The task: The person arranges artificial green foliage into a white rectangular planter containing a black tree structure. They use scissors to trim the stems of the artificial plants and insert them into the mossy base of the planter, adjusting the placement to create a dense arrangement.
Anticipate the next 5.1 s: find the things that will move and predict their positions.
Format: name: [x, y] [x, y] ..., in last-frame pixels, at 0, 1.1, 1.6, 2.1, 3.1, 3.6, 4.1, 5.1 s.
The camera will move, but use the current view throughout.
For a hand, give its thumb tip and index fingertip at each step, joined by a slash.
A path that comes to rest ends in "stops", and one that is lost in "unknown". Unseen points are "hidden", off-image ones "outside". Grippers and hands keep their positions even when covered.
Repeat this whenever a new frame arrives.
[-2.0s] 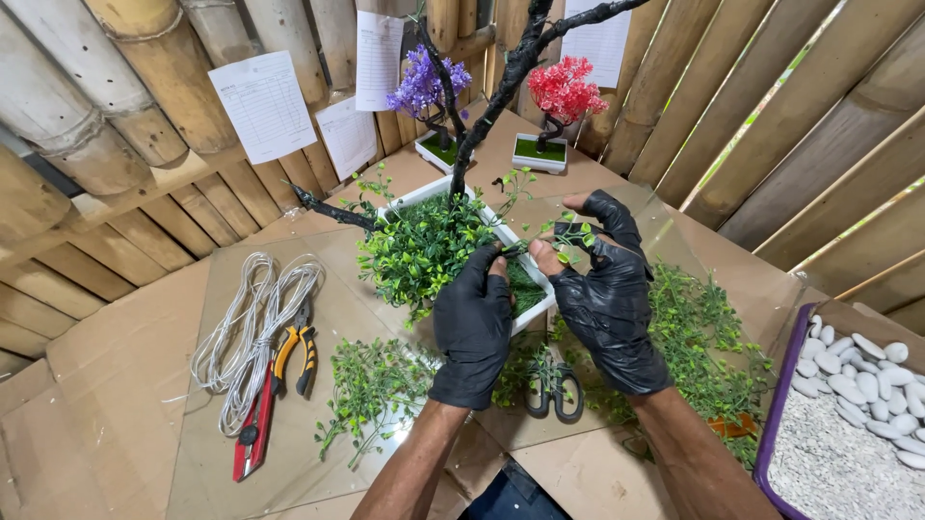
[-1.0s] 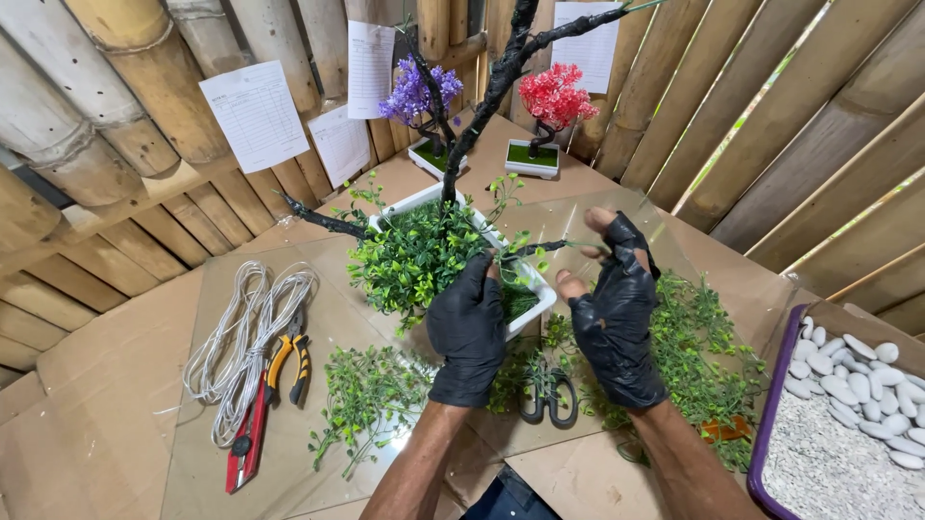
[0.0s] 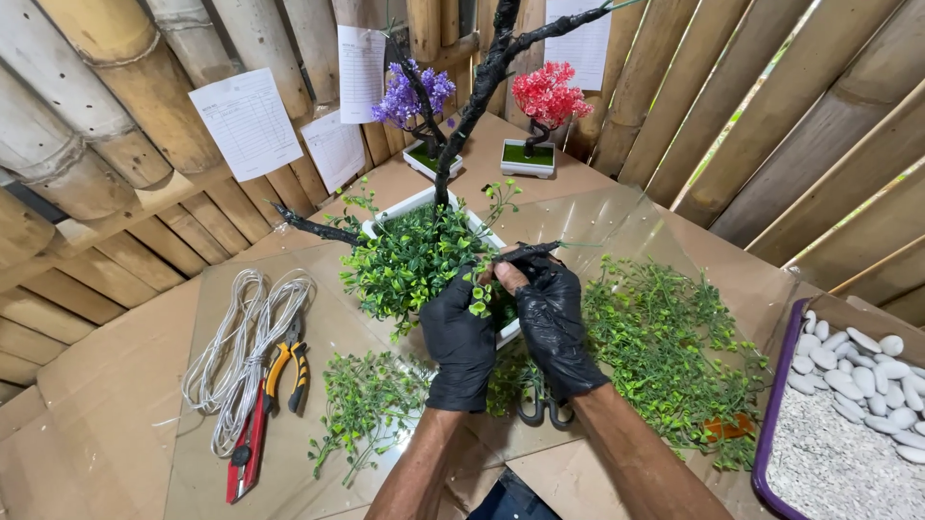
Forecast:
white planter with black artificial tree: [438, 264] [438, 264] [438, 264] [438, 264] [438, 264] [438, 264] [438, 264] [464, 271]
green artificial leaf sprig: [481, 286] [502, 288] [500, 286] [526, 266] [501, 292] [531, 282] [525, 288] [502, 298]
left hand: [498, 268]/[486, 251] [483, 280]/[476, 262] [483, 276]/[477, 259] [485, 277]/[477, 262] [485, 283]/[478, 264] [484, 286]/[479, 265] [483, 359]/[471, 330] [444, 333]/[432, 308]
right hand: [481, 261]/[493, 249] [490, 283]/[493, 258] [490, 259]/[499, 248] [499, 278]/[493, 262] [493, 278]/[497, 262] [496, 267]/[497, 258] [523, 286]/[533, 270] [531, 311]/[519, 307]

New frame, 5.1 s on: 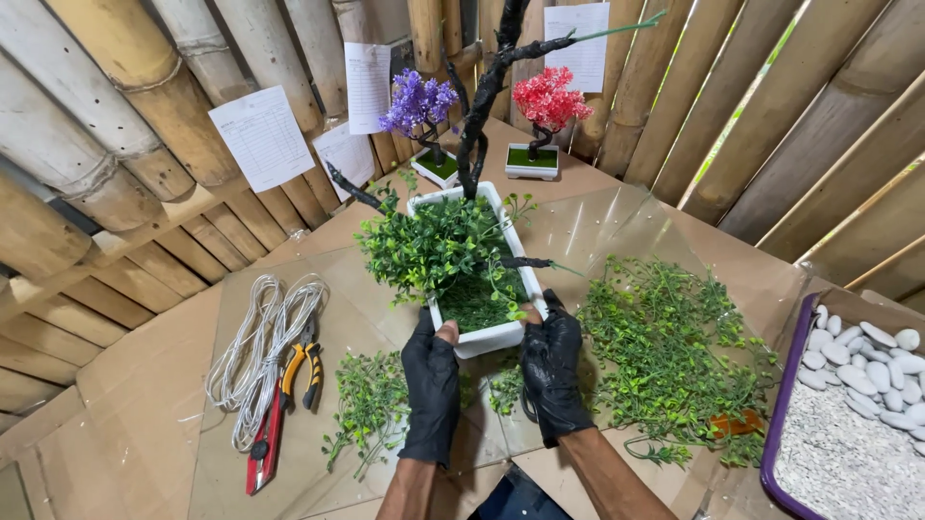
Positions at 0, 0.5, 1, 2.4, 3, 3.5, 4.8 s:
right hand: [532, 304]/[522, 301] [516, 312]/[548, 298] [519, 312]/[547, 291] [537, 308]/[521, 310] [533, 306]/[521, 307] [530, 303]/[521, 308] [531, 304]/[523, 314]

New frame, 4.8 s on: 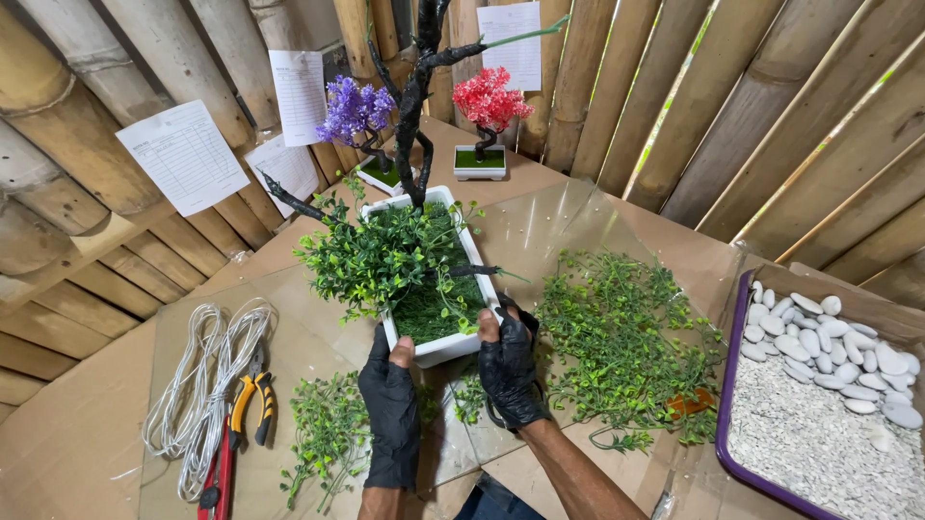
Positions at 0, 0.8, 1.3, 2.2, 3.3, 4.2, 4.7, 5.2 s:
green artificial leaf sprig: hidden hidden hidden hidden hidden [336, 399] [372, 392] [389, 404]
left hand: [404, 346]/[385, 326] [407, 345]/[389, 328] [413, 341]/[385, 327] [427, 437]/[416, 411] [426, 457]/[405, 426] [315, 411]/[316, 382] [351, 407]/[359, 375] [346, 409]/[361, 378]
right hand: [487, 313]/[480, 323] [488, 311]/[479, 321] [481, 313]/[495, 295] [499, 328]/[496, 308] [499, 326]/[487, 309] [488, 317]/[488, 301] [432, 415]/[432, 387] [440, 429]/[435, 413]

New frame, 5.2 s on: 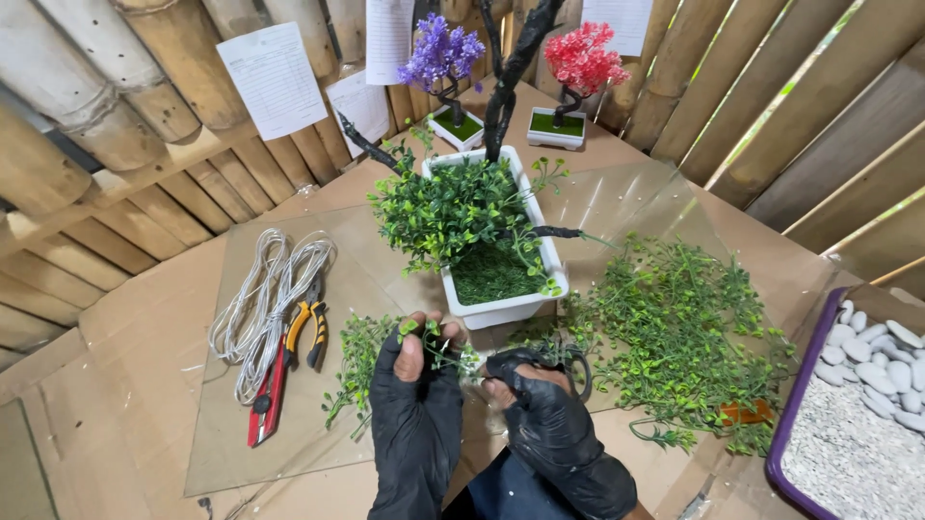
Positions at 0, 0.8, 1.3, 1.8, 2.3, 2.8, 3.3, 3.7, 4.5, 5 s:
green artificial leaf sprig: [445, 348] [738, 252] [641, 187] [635, 178] [622, 187] [617, 193] [591, 202] [567, 202] [583, 195] [571, 198]
left hand: [409, 343]/[424, 318] [537, 284]/[510, 226] [517, 235]/[501, 202] [546, 237]/[541, 227] [528, 239]/[537, 217] [544, 225]/[539, 220] [544, 226]/[540, 223] [538, 233]/[537, 228] [549, 238]/[541, 226] [542, 233]/[527, 199]
right hand: [489, 383]/[485, 367] [650, 273]/[658, 251] [588, 206]/[595, 189] [567, 208]/[568, 204] [564, 211]/[568, 219] [564, 219]/[579, 218] [547, 230]/[575, 211] [550, 217]/[569, 207] [551, 219]/[580, 225] [541, 227]/[573, 211]

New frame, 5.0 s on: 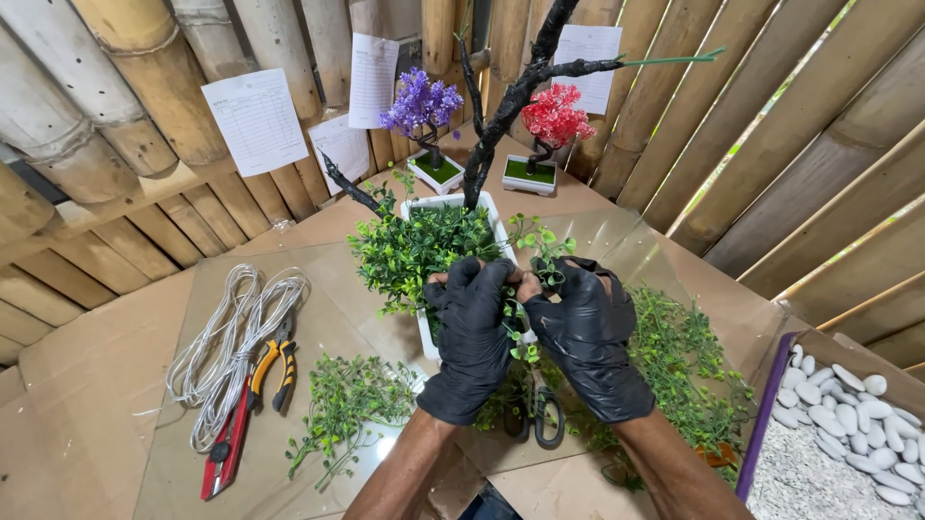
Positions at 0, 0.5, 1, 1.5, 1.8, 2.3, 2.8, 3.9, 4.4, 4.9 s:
green artificial leaf sprig: [543, 248] [554, 263] [549, 271] stops
left hand: [516, 282]/[502, 250] [516, 291]/[512, 275] [478, 345]/[461, 307] [369, 422]/[354, 394] [366, 425]/[350, 398] [361, 429]/[350, 409] [361, 429]/[351, 410] [361, 429]/[355, 412] [363, 436]/[357, 415] [344, 437]/[339, 412]
right hand: [516, 276]/[546, 261] [514, 295]/[548, 257] [570, 381]/[576, 346] [551, 382]/[552, 376] [540, 385]/[544, 377] [541, 385]/[544, 378] [541, 383]/[542, 378] [540, 390]/[541, 381] [542, 389]/[542, 385] [564, 389]/[564, 379]

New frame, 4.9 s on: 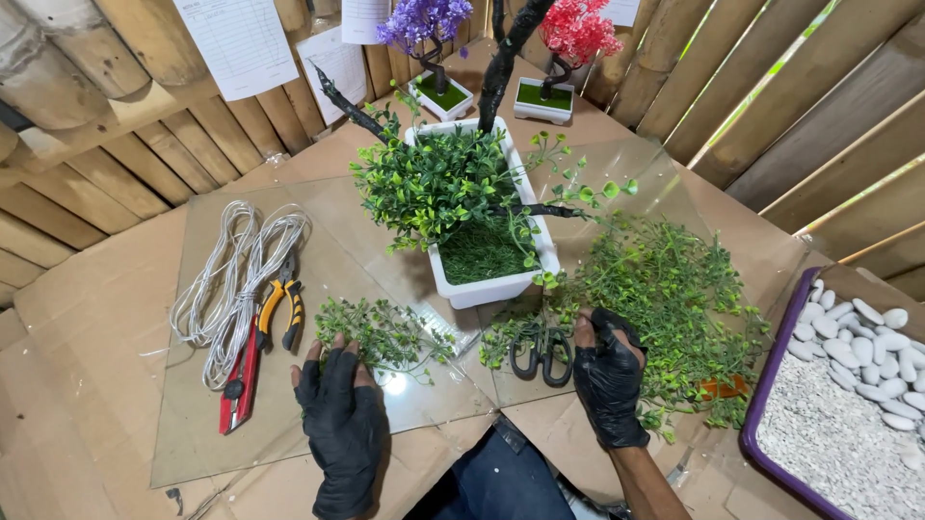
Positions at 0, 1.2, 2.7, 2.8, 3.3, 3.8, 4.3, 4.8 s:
green sprig with round lime leaves: hidden hidden [643, 306] [629, 314] [647, 309] [672, 286] [715, 320] [686, 375]
left hand: [361, 370]/[354, 347] [365, 372]/[363, 349] [552, 387]/[550, 365] [566, 385]/[567, 361] [576, 368]/[590, 360] [573, 334]/[584, 348] [596, 331]/[600, 348] [594, 320]/[596, 312]
right hand: [585, 322]/[585, 312] [633, 264]/[627, 251] [602, 374]/[593, 354] [595, 378]/[585, 349] [581, 373]/[564, 324] [610, 350]/[607, 327] [610, 341]/[614, 329] [606, 326]/[611, 312]

